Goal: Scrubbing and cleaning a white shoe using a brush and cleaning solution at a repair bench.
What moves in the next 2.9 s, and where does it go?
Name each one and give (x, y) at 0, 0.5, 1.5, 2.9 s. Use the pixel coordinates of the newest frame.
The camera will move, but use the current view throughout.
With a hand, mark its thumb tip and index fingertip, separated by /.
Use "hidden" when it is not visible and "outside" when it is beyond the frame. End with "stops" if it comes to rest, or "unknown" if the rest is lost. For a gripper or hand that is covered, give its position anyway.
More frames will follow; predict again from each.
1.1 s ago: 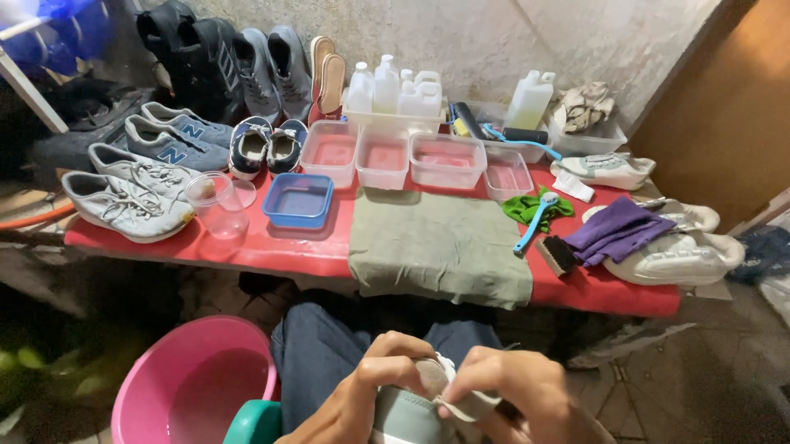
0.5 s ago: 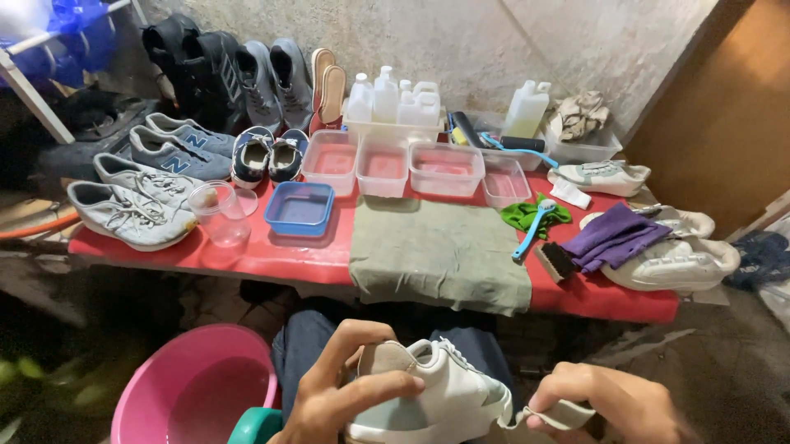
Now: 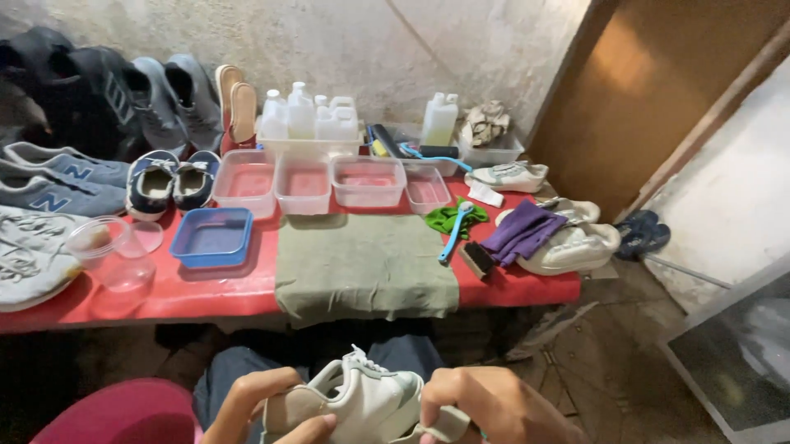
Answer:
white sneaker with grey-green trim: (352, 402) (361, 409) (337, 424) (381, 423)
right hand: (422, 439)/(431, 418) (382, 383)/(381, 392) (382, 411)/(392, 410) (412, 428)/(391, 402)

